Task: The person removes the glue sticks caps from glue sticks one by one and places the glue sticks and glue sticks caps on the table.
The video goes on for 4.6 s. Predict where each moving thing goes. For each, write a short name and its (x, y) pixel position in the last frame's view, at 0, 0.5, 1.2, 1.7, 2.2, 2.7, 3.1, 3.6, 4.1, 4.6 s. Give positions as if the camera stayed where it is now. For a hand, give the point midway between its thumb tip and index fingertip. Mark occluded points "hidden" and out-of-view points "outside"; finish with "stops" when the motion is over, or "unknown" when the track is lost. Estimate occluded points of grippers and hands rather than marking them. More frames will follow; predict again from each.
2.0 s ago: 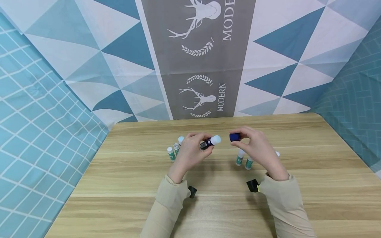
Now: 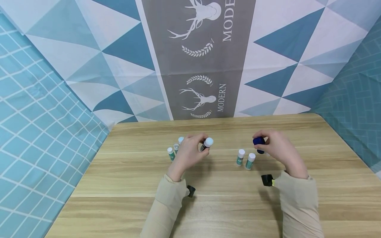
dark blue cap: (259, 141) (262, 149) (260, 153) (260, 154) (259, 155) (258, 154) (258, 158) (258, 158) hidden hidden
left hand: (205, 145) (203, 147) (202, 148) (203, 148) (203, 147) (202, 147) (202, 145) (209, 144) (220, 149) (224, 153)
right hand: (253, 143) (256, 152) (258, 155) (257, 157) (256, 157) (256, 156) (255, 148) (244, 144) (237, 147) (236, 152)

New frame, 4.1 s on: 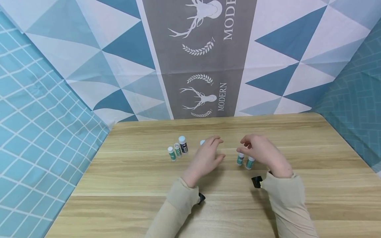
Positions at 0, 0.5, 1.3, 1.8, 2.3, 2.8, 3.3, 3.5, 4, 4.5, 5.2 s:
small green glue stick: (240, 158) (240, 158) (237, 159) (231, 156) (229, 154) (225, 150) stops
white cap: (242, 154) (242, 154) (239, 152) (235, 151) (234, 149) (234, 147) (235, 147) (235, 147) (235, 147) (235, 148) (238, 145)
left hand: (221, 148) (225, 152) (227, 156) (228, 158) (226, 158) (224, 152) stops
right hand: (237, 147) (236, 152) (235, 153) (231, 152) (230, 150) (230, 148) (229, 150) (230, 150) (231, 150) (231, 150) (235, 148)

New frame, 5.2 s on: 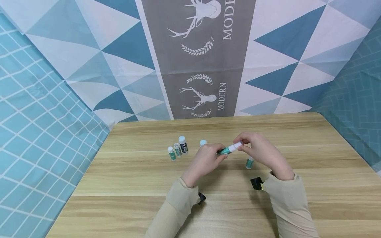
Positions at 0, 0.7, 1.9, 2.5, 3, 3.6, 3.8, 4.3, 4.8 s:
small green glue stick: (227, 151) (223, 150) (200, 151) (197, 151) stops
white cap: (238, 145) (246, 142) (260, 141) (268, 149) (270, 156) (268, 158) stops
left hand: (224, 155) (221, 154) (199, 153) (195, 153) (194, 156) (195, 157) (195, 157) (195, 158) (193, 149)
right hand: (234, 147) (243, 143) (256, 140) (265, 149) (269, 157) (266, 162) (266, 162) (266, 162) (265, 154)

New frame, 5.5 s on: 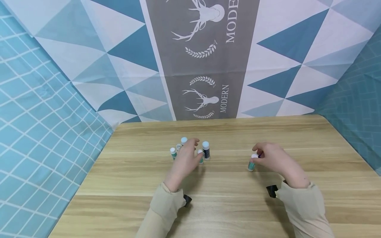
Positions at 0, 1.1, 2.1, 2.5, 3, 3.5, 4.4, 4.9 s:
small green glue stick: (252, 164) (241, 163) (224, 157) (222, 157) (220, 155) (213, 153) (198, 148) (195, 150)
white cap: (254, 157) (245, 155) (232, 152) (233, 151) (236, 149) (246, 148) (266, 152) (275, 158)
left hand: (198, 147) (216, 154) (225, 157) (222, 158) (219, 156) (211, 155) (196, 150) (192, 152)
right hand: (250, 156) (241, 157) (227, 154) (228, 153) (231, 152) (241, 149) (262, 153) (274, 160)

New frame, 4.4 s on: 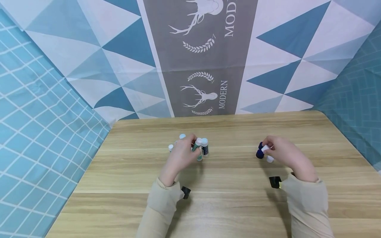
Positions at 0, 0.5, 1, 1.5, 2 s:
small green glue stick: (196, 145) (194, 147) (191, 151) (191, 157) (191, 158)
white cap: (266, 149) (274, 154) (278, 155) (279, 160) (277, 160)
left hand: (194, 147) (190, 150) (187, 152) (186, 157) (187, 158)
right hand: (261, 150) (273, 156) (279, 158) (281, 165) (280, 164)

